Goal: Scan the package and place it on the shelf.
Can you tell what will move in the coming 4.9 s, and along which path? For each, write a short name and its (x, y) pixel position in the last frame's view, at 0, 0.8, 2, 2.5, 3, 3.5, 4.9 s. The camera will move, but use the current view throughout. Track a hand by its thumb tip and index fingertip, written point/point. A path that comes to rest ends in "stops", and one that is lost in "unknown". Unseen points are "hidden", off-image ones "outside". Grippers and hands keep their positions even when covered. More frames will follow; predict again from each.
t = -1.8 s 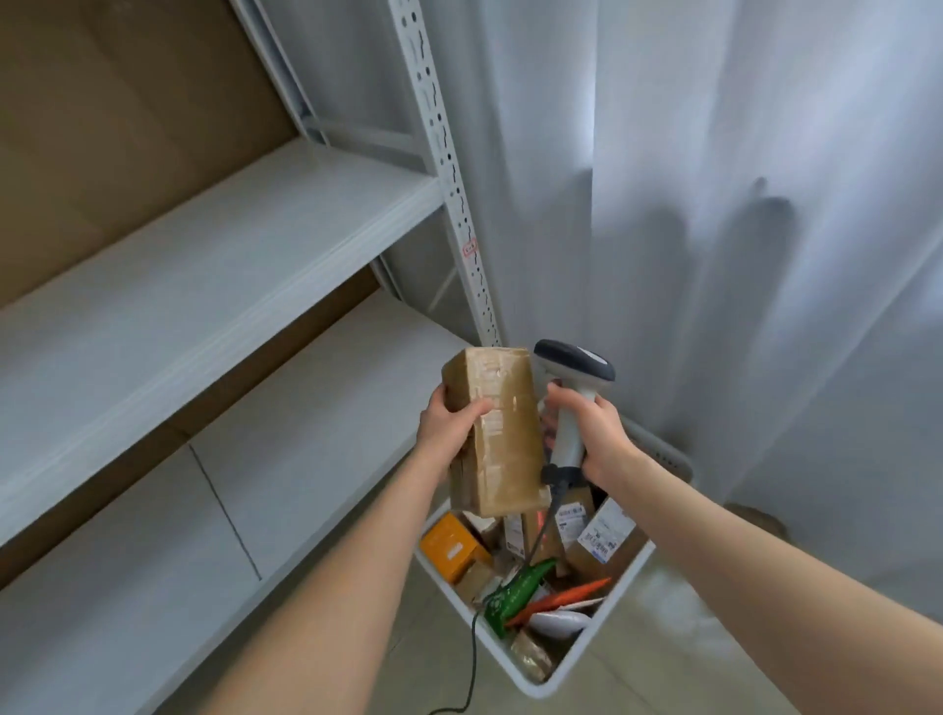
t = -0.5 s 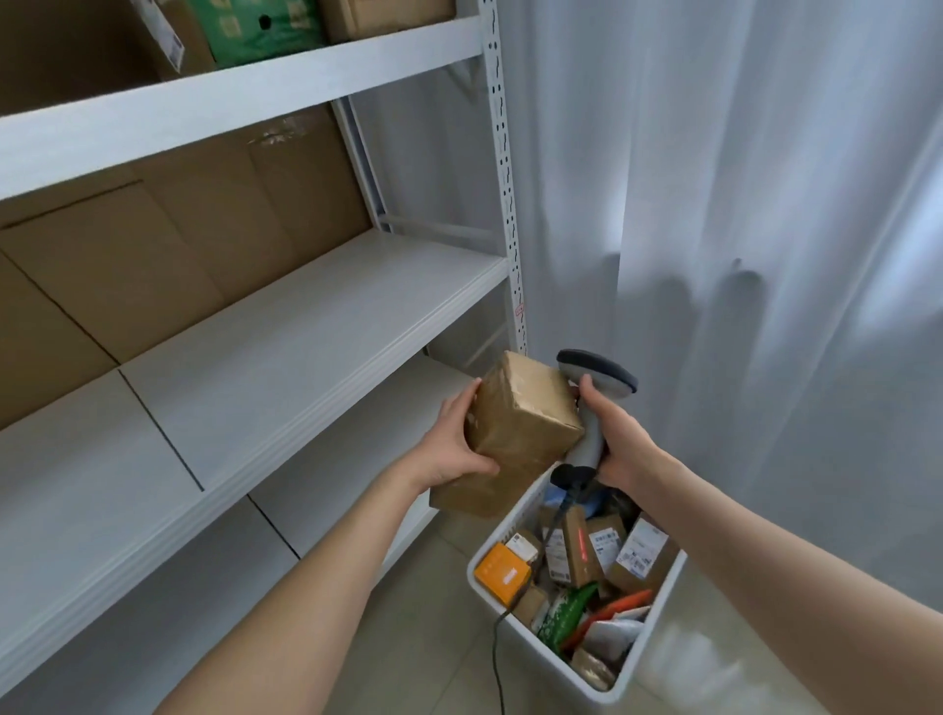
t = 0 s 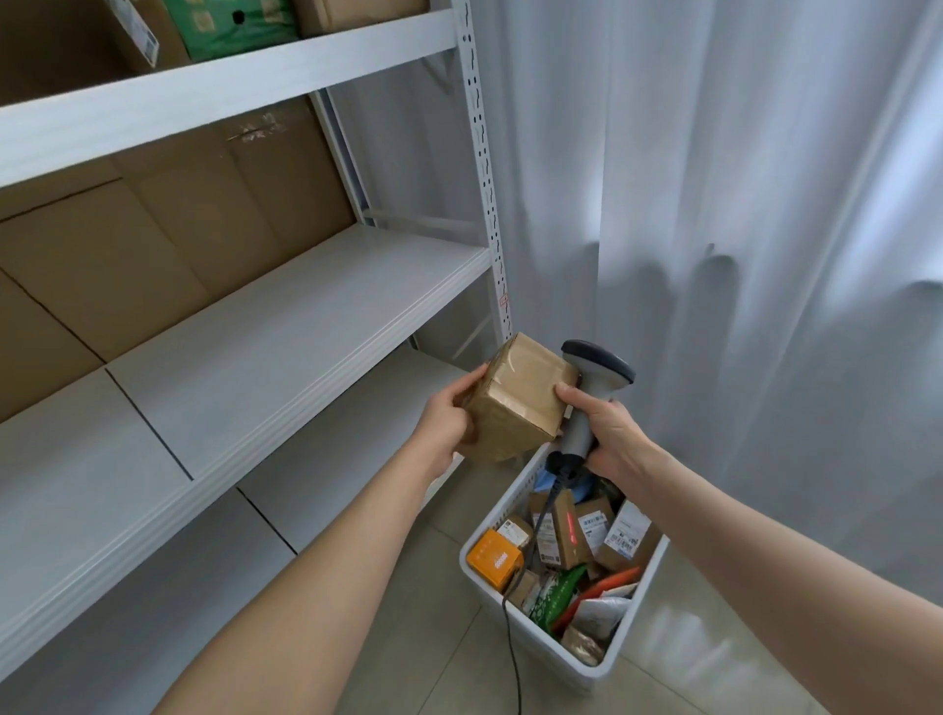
gray and black corded barcode scanner: (589, 395) (598, 412) (588, 449) (595, 452) (602, 456) (609, 453) (626, 458)
long taped cardboard box with white label: (516, 398) (514, 405) (517, 415) stops
left hand: (467, 410)/(491, 368) (515, 406)/(496, 393) (526, 455)/(490, 395) (520, 457)/(482, 398) (519, 460)/(483, 402) (521, 456)/(481, 396) (525, 454)/(486, 397)
right hand: (551, 392)/(562, 387) (560, 429)/(567, 412) (553, 458)/(558, 466) (558, 459)/(563, 467) (568, 467)/(573, 481) (574, 463)/(579, 471) (590, 466)/(591, 471)

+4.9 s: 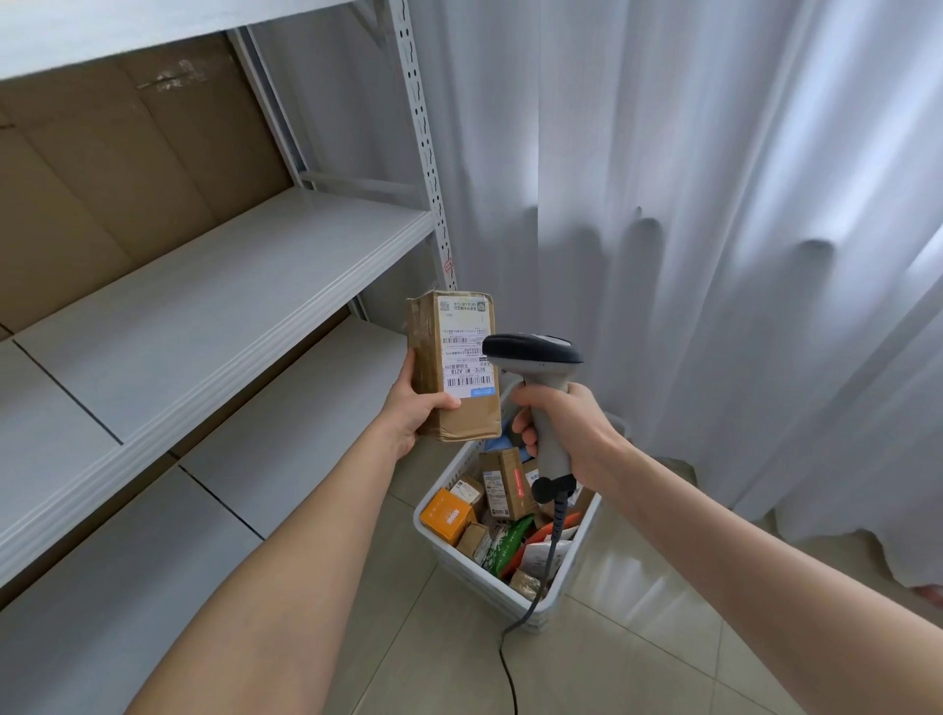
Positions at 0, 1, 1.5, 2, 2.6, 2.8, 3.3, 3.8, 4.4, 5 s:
gray and black corded barcode scanner: (544, 388) (463, 454) (285, 563) (102, 547) outside outside (142, 512) (543, 474) (619, 412) (626, 428)
long taped cardboard box with white label: (454, 364) (367, 381) (284, 427) (52, 481) outside outside outside stops
left hand: (461, 398)/(424, 348) (375, 424)/(335, 381) (254, 493)/(234, 429) outside outside outside (64, 490)/(95, 467) (461, 455)/(473, 446) (553, 414)/(557, 410) (595, 431)/(586, 429)
right hand: (512, 396)/(514, 401) (432, 468)/(438, 479) (249, 568)/(254, 579) (37, 563)/(80, 532) outside outside (90, 518)/(131, 502) (510, 463)/(526, 463) (597, 403)/(603, 406) (611, 421)/(616, 423)

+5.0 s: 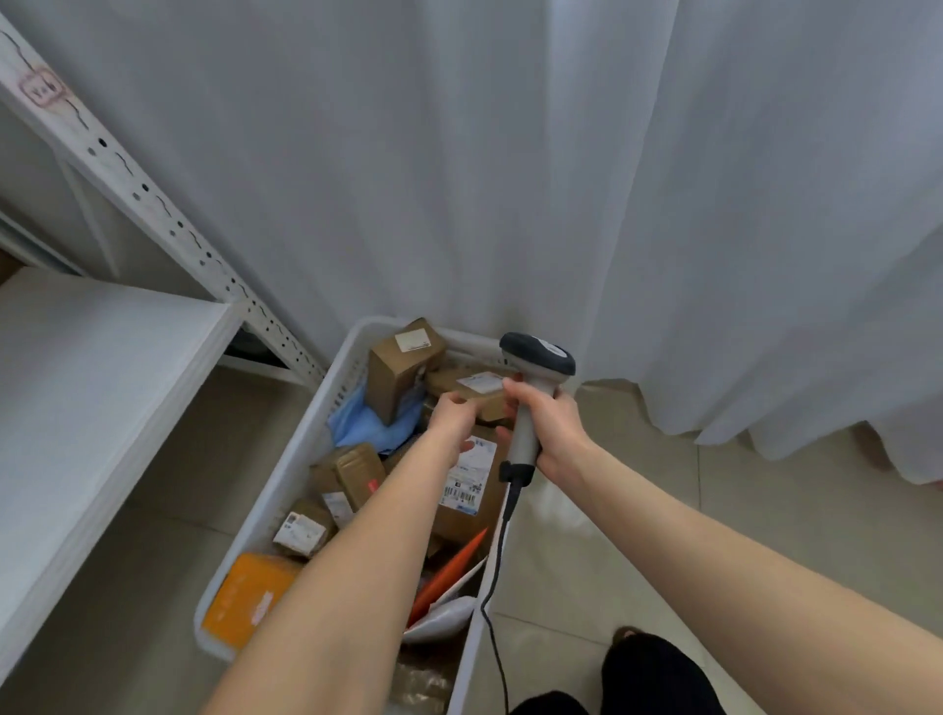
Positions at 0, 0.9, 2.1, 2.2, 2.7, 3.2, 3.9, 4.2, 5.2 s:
gray and black corded barcode scanner: (533, 391) (446, 340) hidden hidden hidden hidden hidden hidden hidden
flat cardboard box with white label: (477, 389) (329, 293) outside outside outside hidden hidden hidden hidden
left hand: (481, 399)/(468, 394) (267, 399)/(269, 368) outside outside unknown
right hand: (502, 385)/(512, 383) (380, 342)/(392, 349) unknown

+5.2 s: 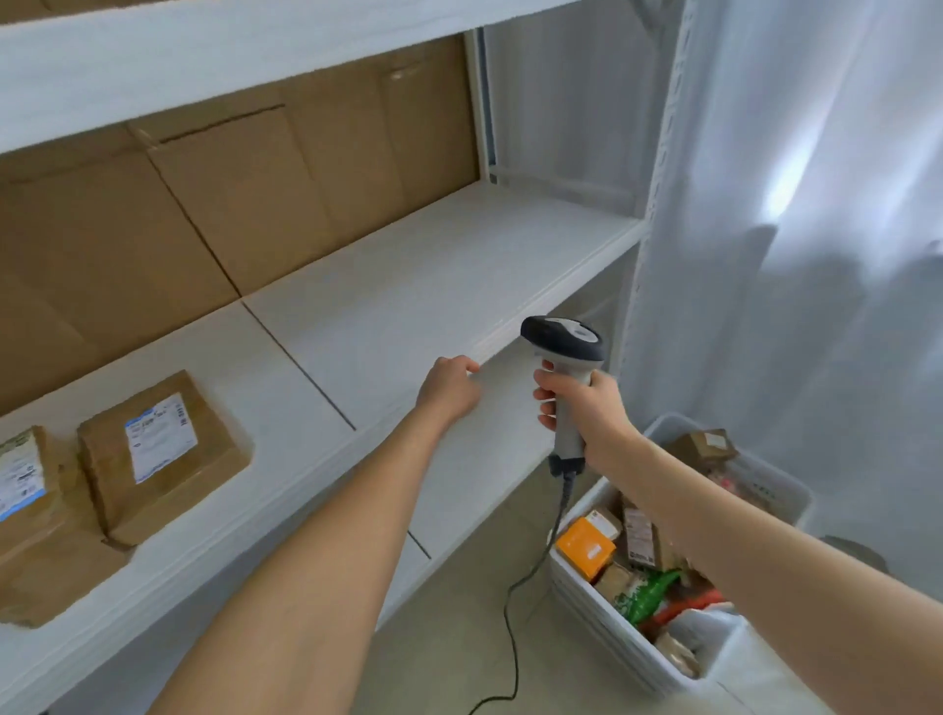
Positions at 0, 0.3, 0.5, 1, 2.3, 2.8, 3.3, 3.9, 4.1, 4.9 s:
gray and black corded barcode scanner: (567, 376) (809, 417) (908, 447) (884, 463) (721, 460) (817, 370) (815, 334) (764, 345) (770, 355) (789, 392)
cardboard box with red strip and printed characters: (648, 534) (648, 534) (648, 534) (648, 534) (671, 469) (707, 387) (701, 377) (651, 370) (626, 366) (614, 343)
left hand: (469, 384)/(475, 368) (666, 417)/(663, 401) (744, 442)/(737, 426) (747, 472)/(733, 455) (676, 456)/(669, 446) (722, 357)/(678, 356) (733, 378)/(713, 358) (692, 393)/(660, 383) (670, 388)/(633, 372) (662, 365)/(625, 341)
right hand: (536, 377)/(540, 378) (770, 416)/(772, 422) (867, 434)/(874, 441) (853, 455)/(861, 457) (712, 448)/(699, 453) (802, 351)/(791, 355) (790, 317)/(776, 331) (741, 334)/(719, 343) (743, 354)/(735, 354) (758, 397)/(767, 409)

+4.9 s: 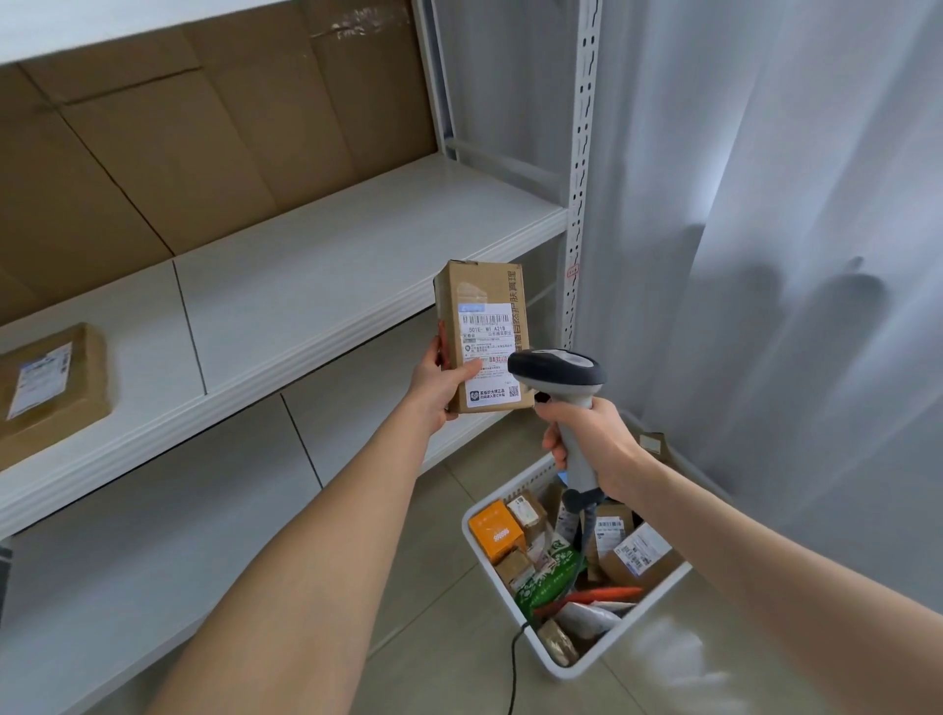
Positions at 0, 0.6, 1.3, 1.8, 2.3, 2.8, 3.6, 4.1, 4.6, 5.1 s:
gray and black corded barcode scanner: (567, 408) (509, 369) (166, 332) (149, 325) (310, 315) (596, 390) (727, 462) (704, 460) (700, 470) (703, 443)
cardboard box with red strip and printed characters: (483, 336) (420, 338) (163, 333) (155, 340) stops
left hand: (483, 366)/(461, 337) (410, 367)/(387, 349) (81, 326)/(111, 350) (88, 341)/(82, 341) (244, 308)/(260, 302) (516, 380)/(521, 377) (634, 464)/(629, 453) (649, 472)/(625, 425) (637, 472)/(629, 442) (621, 449)/(637, 413)
right hand: (536, 409)/(543, 422) (476, 371)/(489, 365) (134, 337)/(148, 334) (109, 327)/(131, 326) (277, 313)/(292, 313) (569, 382)/(574, 385) (705, 450)/(708, 453) (689, 451)/(691, 454) (686, 460)/(687, 465) (699, 410)/(687, 434)

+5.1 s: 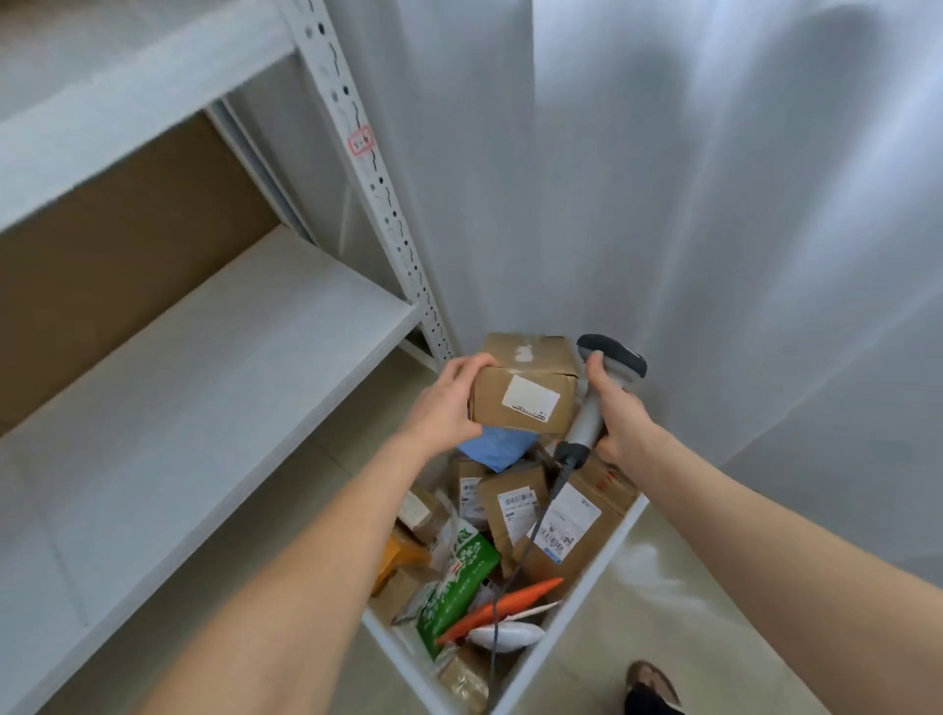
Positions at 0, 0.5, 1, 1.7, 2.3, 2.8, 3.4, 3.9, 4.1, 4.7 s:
gray and black corded barcode scanner: (601, 389) (534, 357) (552, 295) (436, 371) (447, 463) (360, 656) outside hidden hidden hidden
cardboard box with torn sticker patch: (525, 383) (381, 309) (248, 305) (136, 363) (110, 238) (119, 185) outside hidden hidden hidden
left hand: (481, 425)/(496, 362) (289, 273)/(313, 305) (132, 445)/(149, 264) outside (36, 402)/(54, 269) (91, 372)/(62, 213) outside unknown
right hand: (585, 339)/(578, 378) (456, 326)/(510, 340) (471, 190)/(496, 237) (231, 301)/(310, 344) (290, 437)/(331, 469) (253, 663)/outside outside unknown

